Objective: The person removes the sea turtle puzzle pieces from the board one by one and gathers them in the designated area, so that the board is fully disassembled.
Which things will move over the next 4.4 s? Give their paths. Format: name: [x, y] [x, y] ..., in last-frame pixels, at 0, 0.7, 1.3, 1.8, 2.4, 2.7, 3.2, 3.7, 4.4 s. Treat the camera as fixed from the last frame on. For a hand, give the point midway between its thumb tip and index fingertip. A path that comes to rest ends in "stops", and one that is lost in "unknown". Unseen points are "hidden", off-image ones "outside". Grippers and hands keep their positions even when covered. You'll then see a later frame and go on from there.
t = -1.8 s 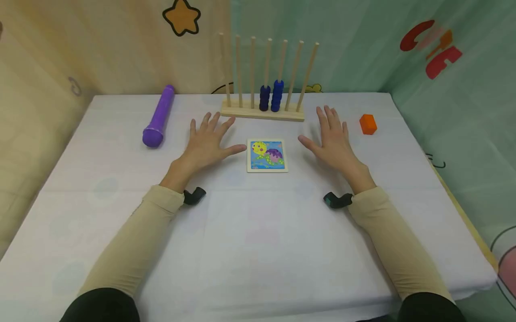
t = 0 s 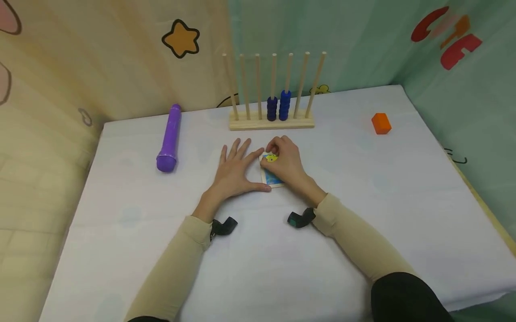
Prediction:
blue and yellow turtle-face puzzle piece: [271, 158] [271, 157] [281, 149] [307, 144] stops
right hand: [264, 156] [264, 155] [280, 141] [308, 135] [296, 139] [277, 149] [271, 153] [272, 154] [274, 161]

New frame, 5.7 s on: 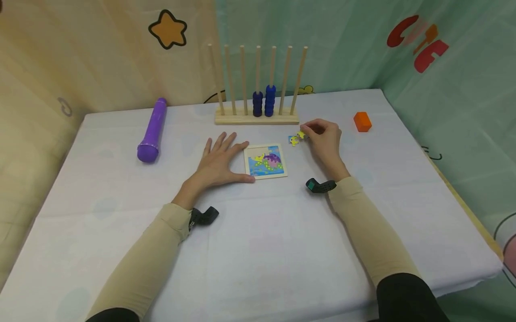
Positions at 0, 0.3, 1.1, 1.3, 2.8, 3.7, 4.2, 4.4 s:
right hand: [301, 125] [308, 125] [272, 140] [269, 145] stops

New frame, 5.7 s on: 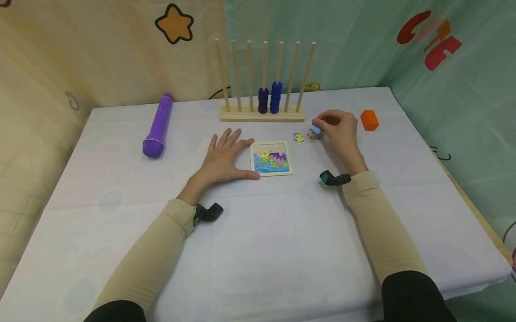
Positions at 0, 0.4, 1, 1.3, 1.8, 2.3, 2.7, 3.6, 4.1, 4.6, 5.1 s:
blue sky corner puzzle piece: [316, 130] [329, 133] stops
blue puzzle piece with yellow flipper: [261, 158] [261, 158] [261, 158] [261, 158] [261, 158] [261, 158] [261, 159] [261, 158] [261, 156] [261, 156] [272, 148]
right hand: [314, 118] [328, 122] [321, 121] [291, 132] [270, 155] [263, 156] [260, 156] [258, 158] [258, 156] [256, 156] [270, 148]

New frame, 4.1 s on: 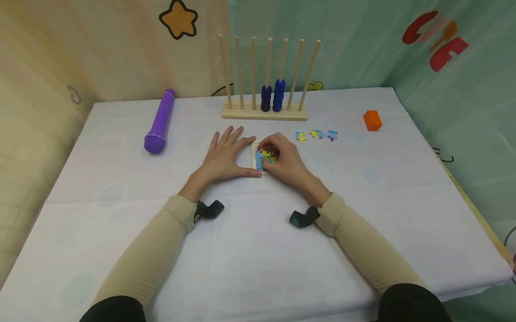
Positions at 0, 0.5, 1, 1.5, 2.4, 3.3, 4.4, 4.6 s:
blue puzzle piece with yellow flipper: [264, 155] [263, 154] [274, 147] [302, 148] hidden [305, 150] stops
yellow, green and purple puzzle piece: [273, 157] [273, 157] [273, 157] [273, 157] [273, 157] [273, 155] [276, 150] [282, 147]
right hand: [261, 154] [258, 154] [272, 146] [300, 148] [286, 150] [264, 153] [273, 149] [279, 146]

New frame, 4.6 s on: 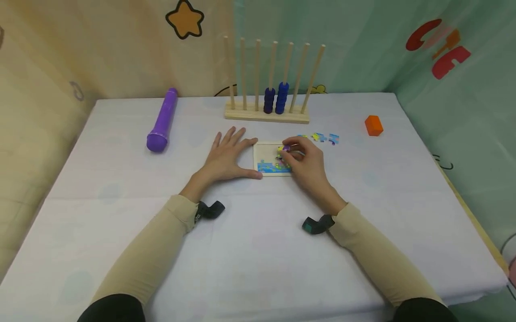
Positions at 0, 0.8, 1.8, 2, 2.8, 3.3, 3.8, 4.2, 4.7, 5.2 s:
yellow, green and purple puzzle piece: [284, 149] [319, 149] stops
purple turtle-shell puzzle piece: [284, 158] [284, 158] [284, 158] [284, 158] [283, 157] [284, 156] [312, 143] [334, 147] [334, 151] hidden
right hand: [281, 148] [320, 146] [296, 154] [286, 156] [281, 156] [287, 153] [317, 137] [343, 137] [344, 141] [322, 143]

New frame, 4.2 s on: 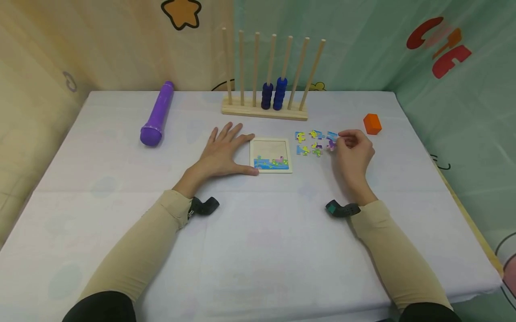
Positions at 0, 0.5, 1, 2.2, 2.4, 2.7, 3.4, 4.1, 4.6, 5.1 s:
blue water corner puzzle piece: [260, 165] [260, 165] [260, 165] [260, 165] [261, 164] [260, 163] [266, 158] [300, 163] stops
right hand: [341, 135] [342, 140] [319, 140] [261, 156] [260, 157] [261, 156] [265, 149] [302, 155] [305, 154] [283, 159]

